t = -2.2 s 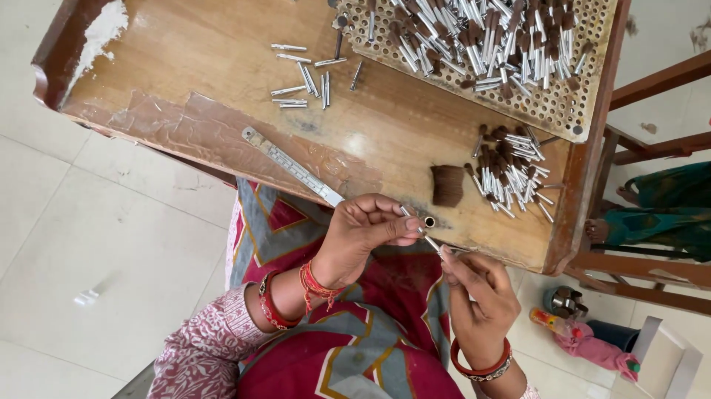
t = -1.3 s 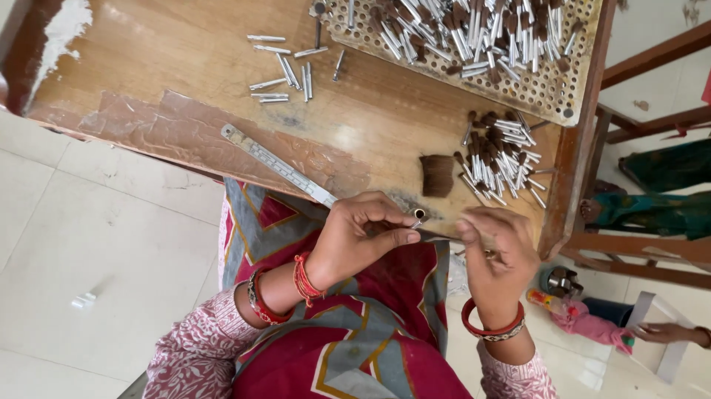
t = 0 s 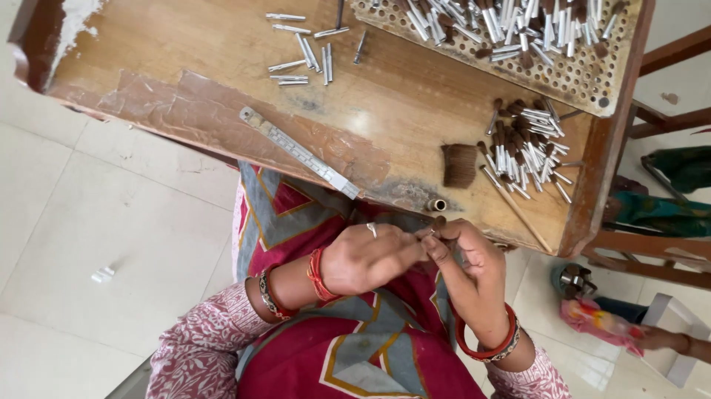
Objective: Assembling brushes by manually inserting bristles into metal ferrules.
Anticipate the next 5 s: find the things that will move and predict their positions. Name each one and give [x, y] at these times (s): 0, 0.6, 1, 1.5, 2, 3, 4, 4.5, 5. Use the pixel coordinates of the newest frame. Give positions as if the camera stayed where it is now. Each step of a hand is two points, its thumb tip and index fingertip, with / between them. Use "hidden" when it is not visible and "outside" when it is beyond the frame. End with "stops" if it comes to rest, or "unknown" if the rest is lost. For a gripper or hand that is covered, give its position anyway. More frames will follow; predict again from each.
silver ferrule with brown bristles: [434, 227] [378, 205] [374, 200] [384, 203] [502, 173] stops
tuft of brown bristles: hidden hidden hidden hidden hidden [472, 209] [452, 217] [445, 240] [443, 251]
left hand: [408, 258]/[419, 243] [335, 201]/[338, 176] [328, 204]/[340, 176] [341, 203]/[340, 176] [464, 164]/[473, 135] [462, 189]/[482, 158] [410, 185]/[410, 152] [440, 244]/[440, 242] [445, 253]/[443, 260]
right hand: [430, 244]/[430, 239] [386, 218]/[385, 203] [382, 213]/[378, 197] [397, 218]/[394, 202] [509, 209]/[503, 191] [476, 220]/[477, 210] [462, 232]/[458, 213] [454, 250]/[456, 241] [452, 261]/[452, 246]

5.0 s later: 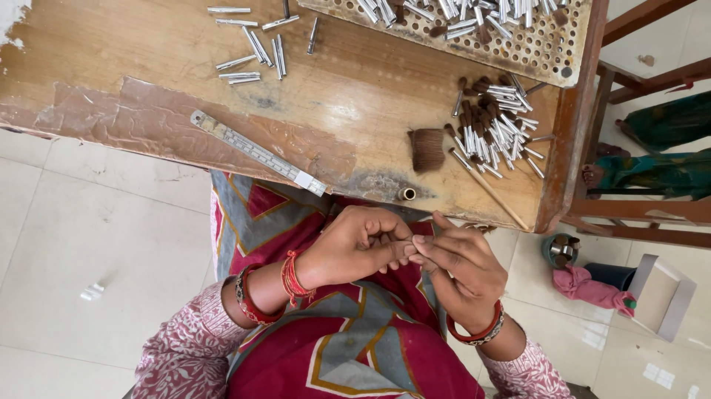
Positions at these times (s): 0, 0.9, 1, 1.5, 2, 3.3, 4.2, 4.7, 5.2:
small brass shaping cup: [409, 194] [416, 205] [416, 205] [408, 210] [415, 201] [422, 206] [421, 206] stops
tuft of brown bristles: [409, 246] [419, 204] [418, 204] [408, 209] [415, 200] [423, 206] [423, 206] [422, 201] [419, 201]
left hand: [410, 248]/[410, 255] [398, 215]/[412, 198] [398, 214]/[411, 200] [400, 221]/[408, 171] [374, 179]/[378, 156] [299, 123]/[298, 89] [422, 222]/[410, 196] [412, 212]/[411, 197] [412, 214]/[409, 198]
right hand: [420, 255]/[416, 241] [424, 214]/[427, 201] [422, 214]/[423, 199] [412, 232]/[420, 198] [414, 210]/[415, 197] [417, 208]/[419, 192] [426, 218]/[424, 199] [426, 220]/[427, 197] [421, 212]/[420, 193]

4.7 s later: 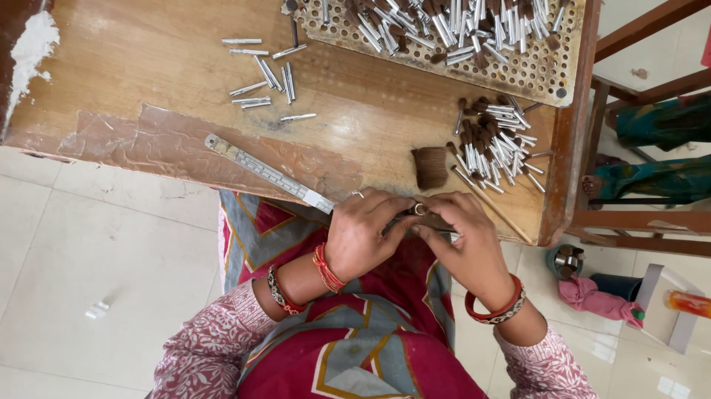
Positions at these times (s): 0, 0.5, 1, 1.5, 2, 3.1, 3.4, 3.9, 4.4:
silver metal ferrule: [256, 104] [256, 104] [256, 104] [256, 104] [256, 104] [256, 104] [267, 103] [408, 253] [415, 259]
tuft of brown bristles: [420, 208] [417, 209] [433, 226] [417, 250] [416, 246] [423, 246] [426, 242] [418, 250] [422, 260]
left hand: [410, 219]/[408, 205] [411, 222]/[407, 206] [412, 243]/[406, 224] [406, 253]/[416, 256] [395, 245]/[402, 245] [305, 148]/[304, 142] [259, 106]/[255, 104] [396, 237]/[403, 229] [399, 245]/[403, 241]
right hand: [425, 228]/[425, 205] [420, 219]/[418, 201] [446, 225]/[443, 214] [430, 255]/[430, 247] [436, 255]/[433, 246] [432, 250]/[431, 238] [435, 247]/[435, 234] [433, 257]/[434, 250] [429, 260]/[432, 252]

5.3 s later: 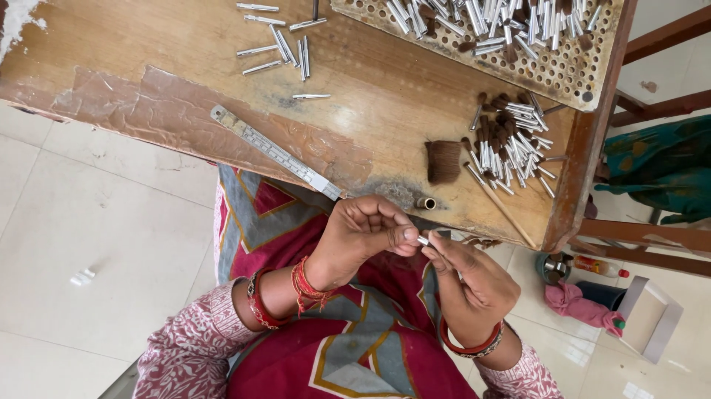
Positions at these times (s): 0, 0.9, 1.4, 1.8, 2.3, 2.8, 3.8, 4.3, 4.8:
wooden push stick: [503, 211] [503, 211] [503, 211] [503, 211] [503, 211] [503, 211] [439, 228] [461, 216] [507, 210]
silver metal ferrule: [422, 239] [420, 239] [427, 249] [427, 243] [429, 242] [423, 229] [406, 191] [401, 176] [426, 227]
tuft of brown bristles: [430, 245] [434, 250] [436, 254] [441, 250] [440, 246] [437, 242] [415, 191] [404, 166] [428, 223]
left hand: [406, 230]/[406, 227] [411, 236]/[409, 226] [413, 241]/[414, 236] [407, 240]/[409, 231] [408, 238]/[409, 232] [412, 232]/[418, 219] [403, 197]/[398, 186] [400, 191]/[402, 174] [419, 236]/[420, 221]
right hand: [434, 252]/[437, 231] [436, 262]/[445, 235] [438, 261]/[440, 244] [422, 272]/[454, 237] [414, 272]/[441, 233] [440, 243]/[452, 226] [448, 247]/[448, 228] [466, 229]/[473, 213] [431, 233]/[435, 217]

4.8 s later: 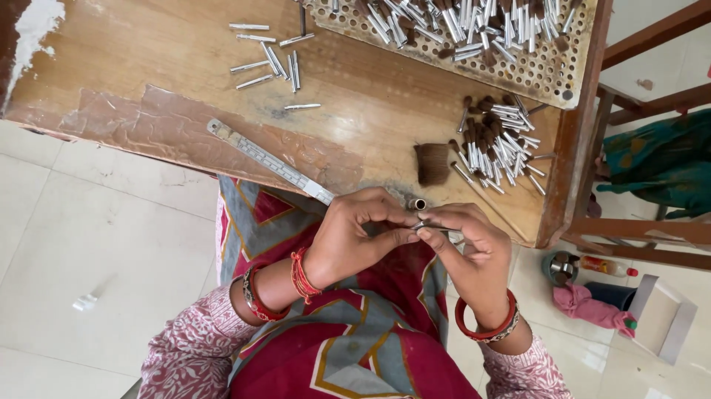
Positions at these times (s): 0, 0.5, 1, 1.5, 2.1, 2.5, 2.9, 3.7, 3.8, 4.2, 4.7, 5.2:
silver metal ferrule: [419, 226] [420, 231] [422, 228] [441, 221] [404, 228] [408, 239] [404, 245] [353, 215] [350, 209] [346, 204] [469, 173] [476, 168]
tuft of brown bristles: [422, 223] [431, 219] [440, 215] [449, 212] [412, 221] hidden hidden [344, 207] [342, 202] [337, 197] [463, 165] [467, 159]
left hand: [414, 236]/[413, 221] [414, 244]/[413, 230] [413, 242]/[412, 218] [398, 264]/[408, 258] [399, 239]/[404, 226] [404, 253]/[405, 245] [400, 255]/[400, 248] [312, 181]/[312, 163] [311, 180]/[307, 160] [315, 182]/[310, 161] [359, 179]/[356, 161] [445, 163]/[452, 150]
right hand: [426, 233]/[429, 217] [425, 235]/[427, 228] [423, 236]/[429, 221] [440, 232]/[441, 226] [428, 236]/[428, 223] [417, 237]/[416, 231] [414, 239]/[414, 233] [364, 224]/[360, 212] [360, 220]/[356, 209] [358, 217]/[351, 203] [475, 191]/[480, 176] [475, 221]/[452, 197]

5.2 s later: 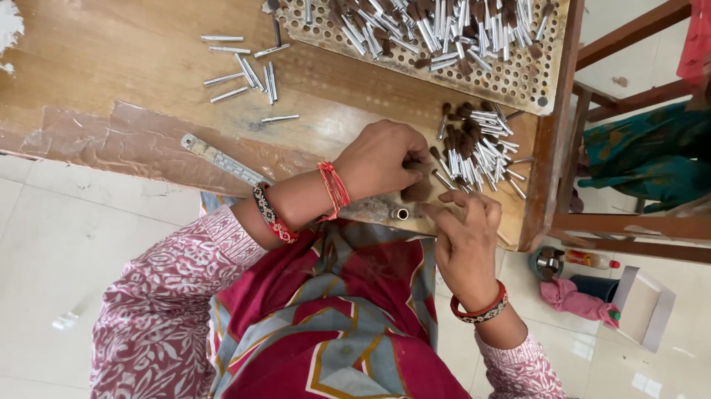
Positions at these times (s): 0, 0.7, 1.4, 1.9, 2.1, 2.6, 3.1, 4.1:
tuft of brown bristles: hidden [421, 209] [417, 222] [404, 223] [400, 232] [405, 250] [409, 253] [408, 222]
left hand: [415, 174]/[420, 161] [411, 199]/[427, 158] [414, 179]/[424, 141] [352, 200]/[347, 172] [371, 234]/[371, 218] [396, 255]/[398, 252] [397, 253]/[401, 255] [390, 232]/[397, 217]
right hand: [448, 229]/[424, 207] [425, 220]/[423, 210] [419, 230]/[416, 221] [417, 237]/[409, 220] [409, 242]/[407, 230] [409, 260]/[409, 253] [415, 262]/[415, 254] [410, 234]/[413, 213]

